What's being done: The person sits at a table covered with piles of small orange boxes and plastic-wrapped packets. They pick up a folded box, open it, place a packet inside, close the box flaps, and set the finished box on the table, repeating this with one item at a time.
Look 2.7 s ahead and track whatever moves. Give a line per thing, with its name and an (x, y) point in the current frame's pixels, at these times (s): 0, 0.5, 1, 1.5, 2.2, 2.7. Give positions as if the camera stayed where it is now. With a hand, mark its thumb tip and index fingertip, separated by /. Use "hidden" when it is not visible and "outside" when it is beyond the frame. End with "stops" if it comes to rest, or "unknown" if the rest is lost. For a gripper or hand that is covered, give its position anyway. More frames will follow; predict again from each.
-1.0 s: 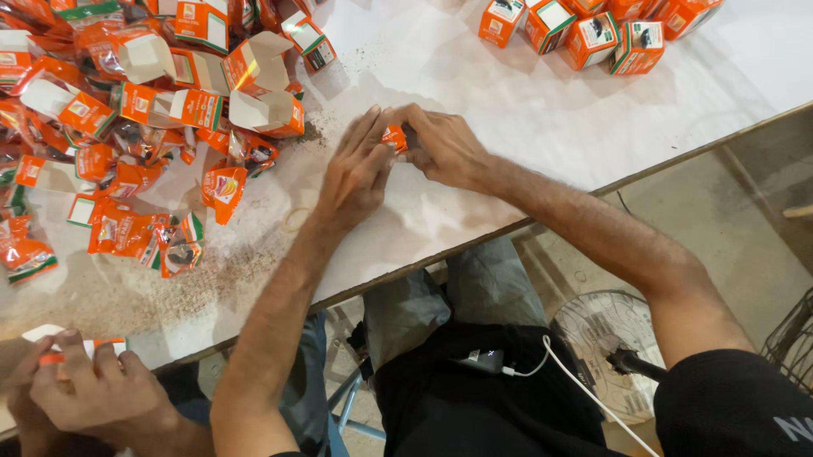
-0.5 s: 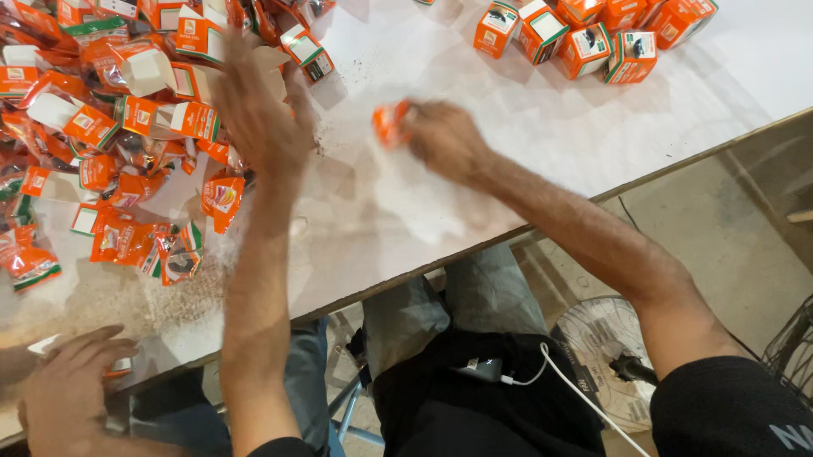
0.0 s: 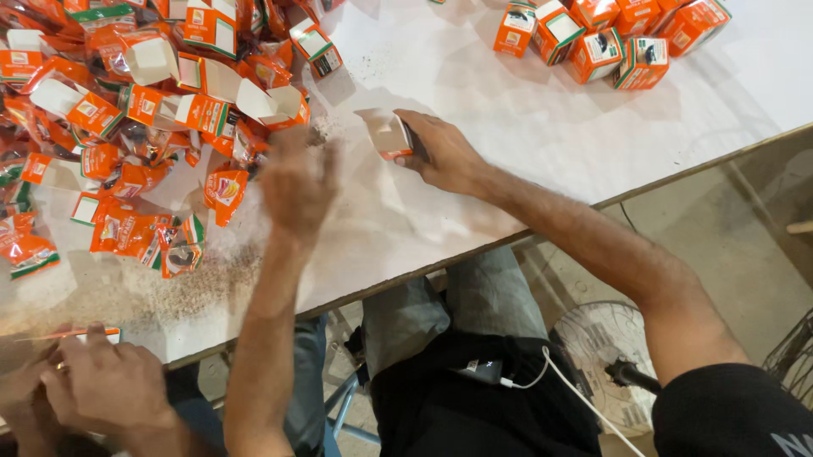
orange plastic-wrapped packet: (248, 146) (242, 136) (378, 151) (390, 134) hidden hidden
left hand: (331, 145)/(304, 135) (265, 178)/(246, 142) (359, 165)/(360, 146) (386, 137)/(372, 123) (365, 138)/(373, 132) (390, 162)/(387, 140)
right hand: (396, 166)/(392, 112) (394, 174)/(387, 127) (394, 174)/(392, 128) (391, 177)/(389, 129) (398, 173)/(388, 140) (394, 171)/(408, 129)

